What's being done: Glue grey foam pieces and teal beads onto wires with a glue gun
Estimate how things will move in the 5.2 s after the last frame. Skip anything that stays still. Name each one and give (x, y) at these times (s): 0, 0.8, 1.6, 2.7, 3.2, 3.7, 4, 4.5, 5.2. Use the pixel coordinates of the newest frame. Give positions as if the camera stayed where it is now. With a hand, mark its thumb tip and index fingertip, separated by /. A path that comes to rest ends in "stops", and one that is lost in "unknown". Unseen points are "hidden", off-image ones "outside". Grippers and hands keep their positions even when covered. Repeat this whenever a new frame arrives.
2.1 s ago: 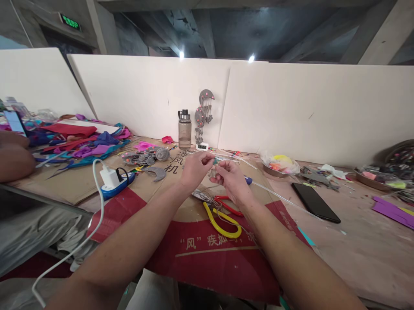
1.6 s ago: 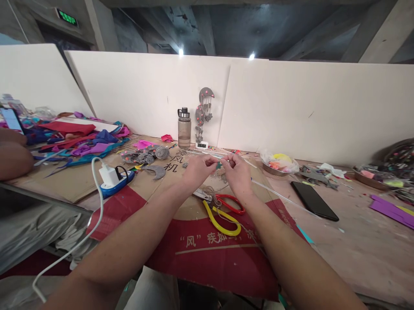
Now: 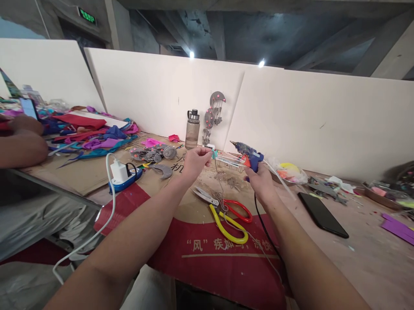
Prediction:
small teal piece on a thin grey wire: (215, 155) (213, 155) (213, 156) (214, 156) (214, 155) (220, 161) (224, 163) (226, 167) (228, 170)
blue hot glue gun: hidden (239, 155) (239, 156) (240, 155) (246, 170) (251, 181) (259, 186) (259, 186) hidden
left hand: (213, 153)/(212, 154) (212, 153)/(211, 155) (213, 153)/(211, 155) (214, 153)/(211, 155) (213, 153)/(211, 155) (220, 158)/(218, 159) (224, 162)/(223, 160) (226, 166)/(226, 166) (225, 170)/(227, 170)

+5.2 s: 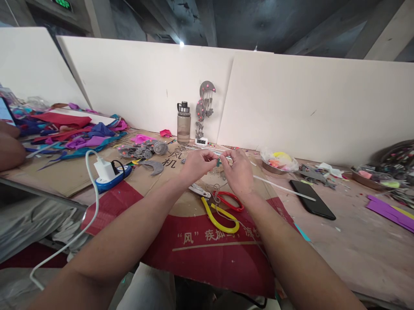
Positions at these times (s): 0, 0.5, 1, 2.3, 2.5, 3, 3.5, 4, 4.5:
left hand: (215, 162)/(218, 162) (217, 164)/(219, 163) (220, 162)/(218, 161) (220, 161)/(219, 161) (219, 160)/(219, 158) (203, 145)/(197, 156) (208, 147)/(208, 154) (218, 166)/(222, 168) (214, 162)/(215, 163)
right hand: (223, 156)/(222, 157) (224, 157)/(223, 158) (224, 157)/(223, 159) (224, 160)/(223, 162) (226, 161)/(225, 162) (229, 162)/(227, 163) (229, 163)/(227, 164) (224, 166)/(222, 167) (223, 163)/(221, 164)

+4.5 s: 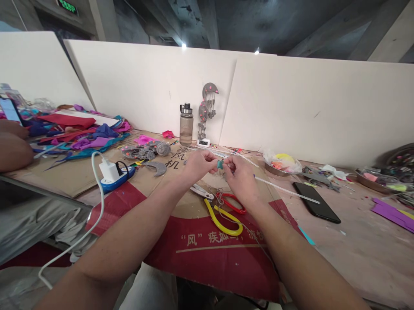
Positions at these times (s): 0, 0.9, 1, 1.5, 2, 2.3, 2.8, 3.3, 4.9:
small teal piece on a thin grey wire: (220, 164) (223, 161) (224, 161) (223, 162) (224, 163) (223, 165) (225, 162) (227, 162) (203, 143)
left hand: (218, 163)/(218, 164) (222, 160)/(220, 163) (222, 161)/(220, 163) (222, 162)/(221, 164) (224, 160)/(222, 164) (223, 158)/(220, 161) (213, 155)/(207, 163) (228, 163)/(225, 163) (203, 141)/(202, 144)

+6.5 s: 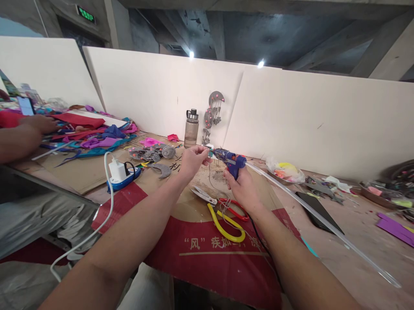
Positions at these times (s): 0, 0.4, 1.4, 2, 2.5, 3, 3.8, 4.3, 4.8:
small teal piece on a thin grey wire: (211, 154) (212, 154) (218, 159) (223, 163) (227, 166) stops
blue hot glue gun: (232, 160) (232, 160) (248, 179) (258, 185) (258, 185) (258, 185) hidden hidden hidden
left hand: (211, 150)/(210, 153) (211, 150)/(209, 154) (217, 155)/(216, 158) (223, 161)/(220, 163) (228, 164)/(225, 167) (229, 164)/(224, 168) stops
right hand: (226, 170)/(227, 166) (226, 170)/(228, 166) (243, 179)/(254, 183) (226, 167)/(231, 164) (229, 165)/(229, 167) stops

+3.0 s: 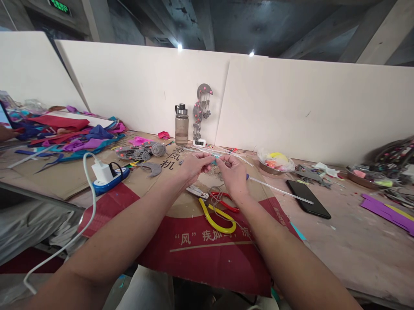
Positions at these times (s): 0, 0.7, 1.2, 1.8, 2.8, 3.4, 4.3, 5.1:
small teal piece on a thin grey wire: (215, 161) (214, 161) (214, 162) (214, 162) (202, 148) (201, 146) stops
blue hot glue gun: (247, 177) hidden hidden hidden hidden hidden (223, 150) (222, 150)
left hand: (218, 158)/(213, 161) (216, 160)/(211, 161) (217, 159)/(211, 163) (216, 158)/(211, 161) (202, 146)/(199, 148) stops

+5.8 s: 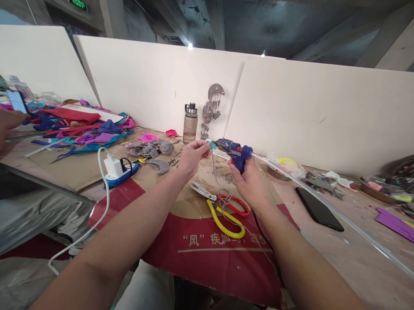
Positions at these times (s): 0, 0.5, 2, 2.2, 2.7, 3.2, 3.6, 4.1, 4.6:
small teal piece on a thin grey wire: (213, 146) (212, 146) (212, 146) (212, 146) (214, 146) (219, 152) (225, 158) (228, 157) (229, 158)
left hand: (213, 145)/(209, 147) (213, 145)/(208, 147) (214, 145)/(210, 147) (213, 144)/(209, 147) (214, 145)/(210, 148) (218, 152)/(214, 151) (224, 159)/(220, 157) (229, 158)/(225, 159) (230, 159)/(227, 160)

